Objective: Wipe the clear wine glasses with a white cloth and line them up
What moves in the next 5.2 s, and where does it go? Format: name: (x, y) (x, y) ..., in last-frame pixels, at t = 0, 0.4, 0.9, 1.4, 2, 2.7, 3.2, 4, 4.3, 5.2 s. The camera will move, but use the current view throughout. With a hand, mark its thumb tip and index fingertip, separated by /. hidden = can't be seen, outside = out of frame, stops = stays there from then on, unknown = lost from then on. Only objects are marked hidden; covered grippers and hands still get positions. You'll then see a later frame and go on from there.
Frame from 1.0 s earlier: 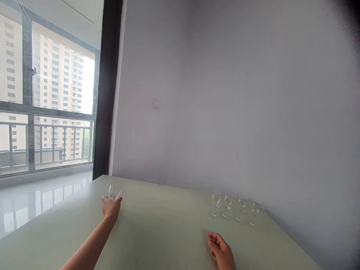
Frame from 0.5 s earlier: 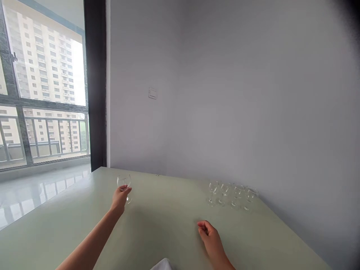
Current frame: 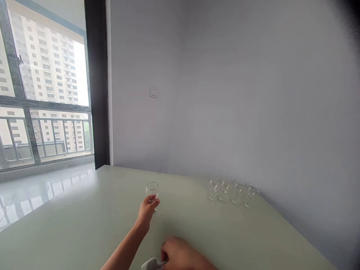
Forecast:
clear stemmed wine glass: (152, 195) (152, 196) (177, 212) (172, 211) (179, 229) (180, 231) (181, 232) (185, 222) (185, 221) (184, 227)
white cloth: (152, 265) (188, 229) (193, 228) (195, 226) (180, 238) (187, 242) (188, 243) (195, 241) (190, 242) (189, 239)
left hand: (160, 199)/(158, 197) (158, 202)/(155, 199) (182, 225)/(179, 222) (167, 213)/(168, 216) (167, 227)/(176, 224) (175, 238)/(172, 238) (173, 235)/(174, 234) (174, 226)/(177, 224) (175, 223)/(176, 223) (174, 232)/(176, 233)
right hand: (165, 268)/(165, 261) (193, 208)/(196, 216) (203, 208)/(203, 215) (203, 212)/(204, 203) (181, 250)/(173, 229) (191, 250)/(185, 235) (193, 251)/(188, 233) (195, 229)/(192, 221) (193, 229)/(188, 221) (193, 245)/(187, 228)

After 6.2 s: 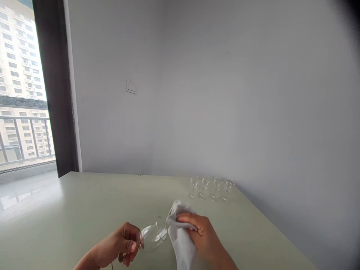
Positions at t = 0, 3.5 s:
clear stemmed wine glass: (147, 238) (140, 212)
white cloth: (181, 235) (162, 246)
left hand: (140, 245)/(141, 250) (143, 215)/(151, 225)
right hand: (183, 228)/(175, 222) (171, 225)/(163, 233)

